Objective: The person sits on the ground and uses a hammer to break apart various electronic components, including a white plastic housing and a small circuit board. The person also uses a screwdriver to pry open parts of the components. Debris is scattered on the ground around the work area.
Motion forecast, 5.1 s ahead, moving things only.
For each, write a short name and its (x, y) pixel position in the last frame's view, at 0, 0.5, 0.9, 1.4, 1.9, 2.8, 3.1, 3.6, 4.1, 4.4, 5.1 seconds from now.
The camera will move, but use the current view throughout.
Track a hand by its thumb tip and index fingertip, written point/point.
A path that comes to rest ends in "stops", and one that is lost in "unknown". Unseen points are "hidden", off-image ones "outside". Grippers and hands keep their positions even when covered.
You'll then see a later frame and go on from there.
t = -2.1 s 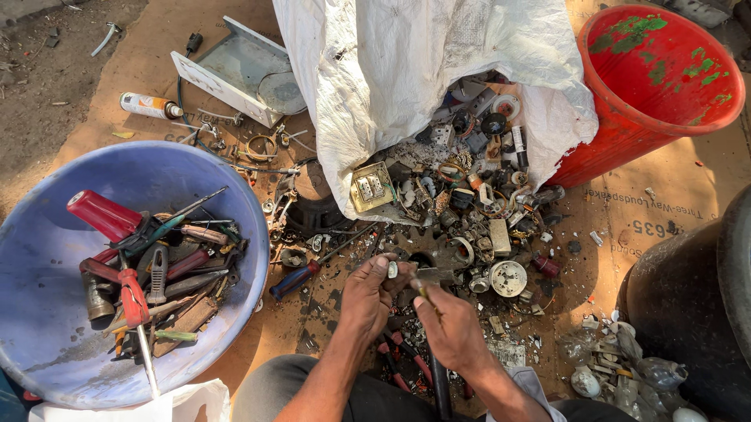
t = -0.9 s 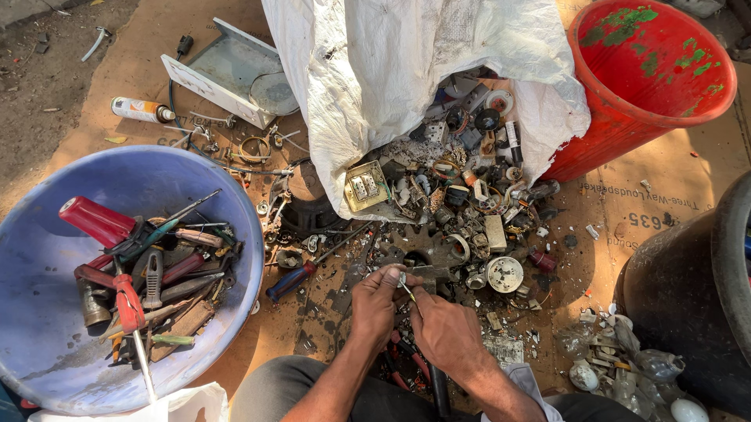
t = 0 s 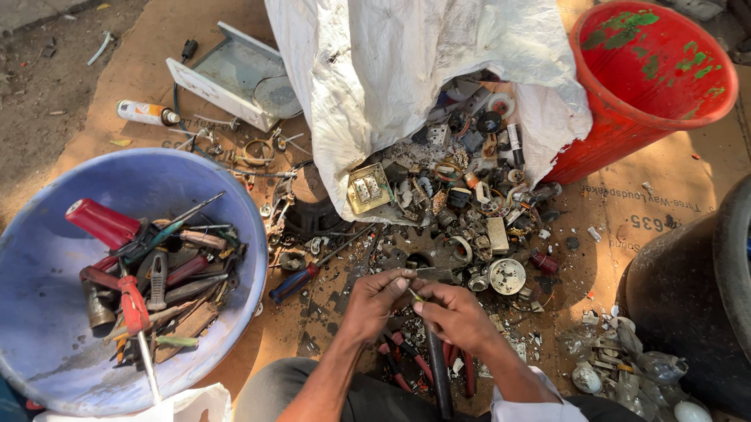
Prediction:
small yellow-handled screwdriver: (417, 297) (432, 303) (428, 277) (433, 281) (655, 308) (556, 193) (553, 293) (532, 348) (536, 410) (512, 395) (483, 374)
small white and metal component: (407, 284) (382, 270) (409, 279) (415, 282) hidden hidden hidden hidden hidden hidden hidden
left hand: (406, 279)/(416, 273) (378, 261)/(385, 258) (401, 273)/(410, 280) (401, 275)/(406, 286) (381, 282)/(375, 261) (385, 286)/(383, 280) (410, 296)/(407, 279) (470, 342)/(479, 332) (438, 350)/(448, 344) (415, 334)/(427, 331) (389, 303)/(401, 302)
right hand: (418, 308)/(415, 310) (429, 313)/(433, 312) (418, 285)/(414, 284) (419, 289)/(422, 279) (631, 303)/(640, 306) (532, 197)/(534, 195) (538, 259)/(533, 254) (502, 353)/(499, 334) (511, 380)/(498, 364) (482, 377)/(474, 358) (425, 354)/(428, 353)

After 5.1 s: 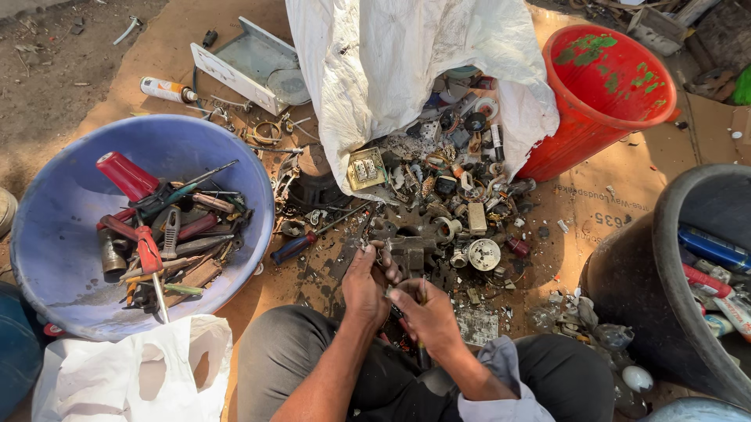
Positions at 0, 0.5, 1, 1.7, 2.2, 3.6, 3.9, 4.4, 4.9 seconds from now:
small yellow-handled screwdriver: (445, 311) (431, 303) (459, 289) (496, 270) hidden (439, 268) (446, 281) (441, 287) (436, 293)
small white and metal component: hidden (377, 247) (410, 268) (424, 305) hidden (410, 274) (408, 275) (404, 278) (411, 266)
left hand: (370, 248)/(380, 247) (380, 248)/(383, 256) (417, 271)/(417, 271) (427, 311)/(426, 305) (372, 256)/(381, 248) (417, 279)/(419, 288) (399, 270)/(407, 282) (407, 290)/(403, 296) (404, 271)/(407, 264)
right hand: (398, 294)/(400, 296) (420, 274)/(414, 273) (424, 269)/(422, 267) (514, 239)/(505, 241) (410, 279)/(411, 268) (419, 261)/(413, 262) (458, 245)/(448, 246) (405, 285)/(403, 276) (421, 264)/(418, 259)

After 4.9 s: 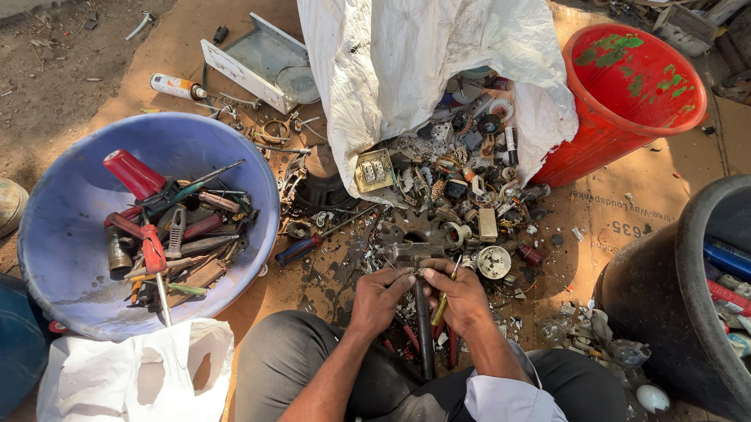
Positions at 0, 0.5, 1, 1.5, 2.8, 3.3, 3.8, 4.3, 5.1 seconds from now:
left hand: (410, 279)/(413, 271) (413, 276)/(422, 281) (367, 258)/(374, 260) (306, 238)/(312, 235) (406, 278)/(411, 297) (400, 280)/(399, 291) (418, 291)/(422, 305) (375, 259)/(376, 274) (414, 275)/(414, 282)
right hand: (427, 272)/(425, 267) (432, 271)/(429, 268) (425, 278)/(423, 276) (368, 283)/(371, 277) (421, 289)/(416, 283) (425, 274)/(415, 268) (438, 267)/(434, 272) (438, 264)/(434, 265) (418, 277)/(415, 270)

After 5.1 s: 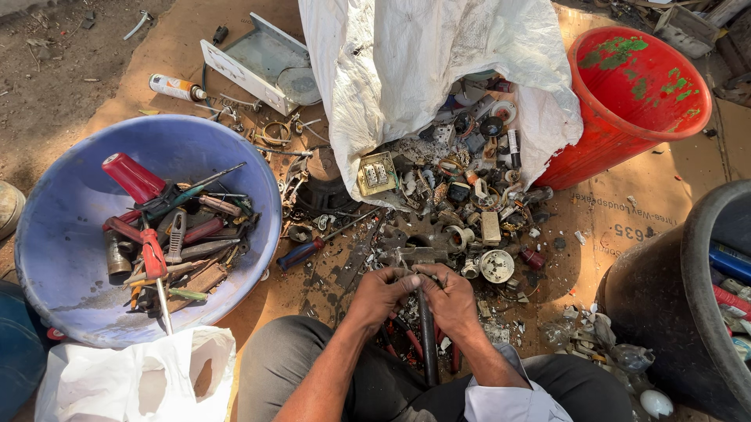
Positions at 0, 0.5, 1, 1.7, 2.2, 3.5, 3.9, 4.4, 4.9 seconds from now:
small yellow-handled screwdriver: hidden hidden (450, 288) (443, 302) (486, 339) hidden hidden hidden hidden
left hand: (416, 279)/(416, 285) (400, 272)/(392, 284) (331, 245)/(331, 252) (373, 258)/(377, 268) (375, 259)/(379, 275) (535, 161)/(537, 160) (527, 143)/(527, 153) (334, 265)/(329, 254) (342, 254)/(345, 252)
right hand: (420, 280)/(417, 274) (414, 285)/(412, 279) (437, 291)/(430, 283) (462, 264)/(439, 252) (505, 299)/(484, 287) (447, 301)/(442, 296) (451, 290)/(444, 286) (458, 301)/(455, 288) (462, 304)/(462, 293)

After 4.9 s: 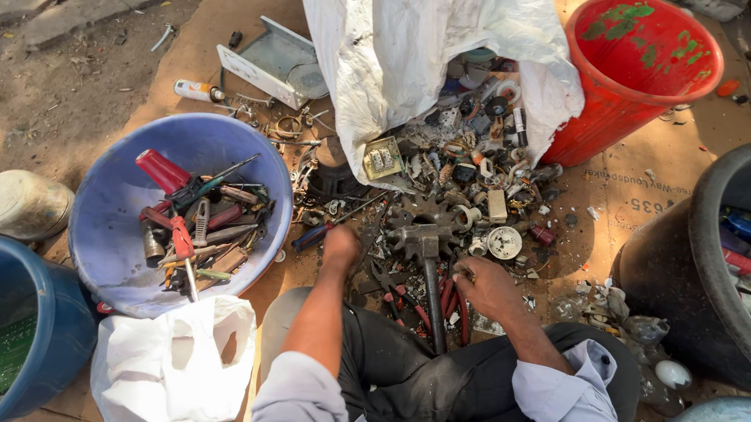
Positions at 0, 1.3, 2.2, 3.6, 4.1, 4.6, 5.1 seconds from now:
steel hammer with dark handle: (431, 280) (431, 280) (431, 280) (426, 275) (442, 247) (428, 239) (442, 235)
square cream switch plate: (383, 158) (383, 158) (378, 154) (385, 243) (384, 234) (392, 235) (396, 236)
left hand: (350, 237)/(353, 235) (330, 225)/(331, 219) (384, 178)/(382, 169) (366, 245)/(369, 241) (357, 240)/(361, 240) (368, 244)/(372, 239) (367, 243)/(372, 239)

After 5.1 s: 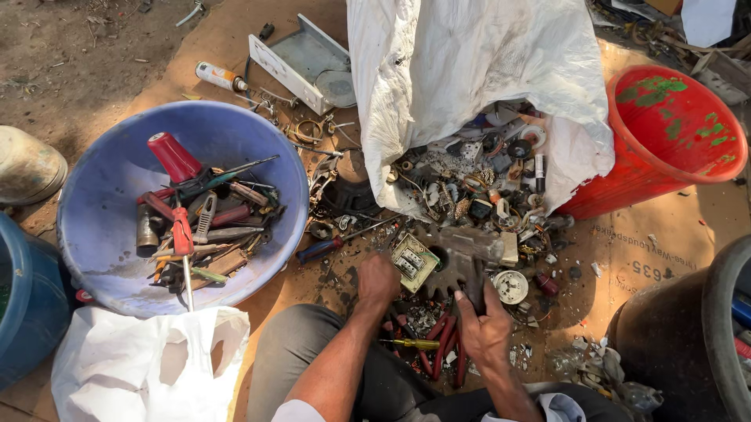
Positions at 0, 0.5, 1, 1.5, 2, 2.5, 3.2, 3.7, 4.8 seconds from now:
steel hammer with dark handle: (474, 275) (446, 279) (464, 301) (447, 316) (475, 306) stops
square cream switch plate: (413, 263) (409, 270) (401, 244) (414, 322) (440, 326) (441, 328) (439, 321) (431, 312) (388, 275)
left hand: (383, 266)/(387, 262) (384, 263)/(387, 261) (377, 252)/(378, 246) (399, 290)/(392, 285) (399, 305)/(407, 290) (403, 313)/(411, 294) (413, 302)/(410, 288) (393, 285)/(404, 281) (359, 247)/(386, 242)
right hand: (459, 294)/(471, 271) (444, 297)/(456, 271) (448, 307)/(451, 298) (441, 318)/(450, 297) (466, 315)/(443, 304) (467, 308)/(443, 304) (465, 301)/(433, 300) (459, 302)/(432, 295) (411, 328)/(411, 309)

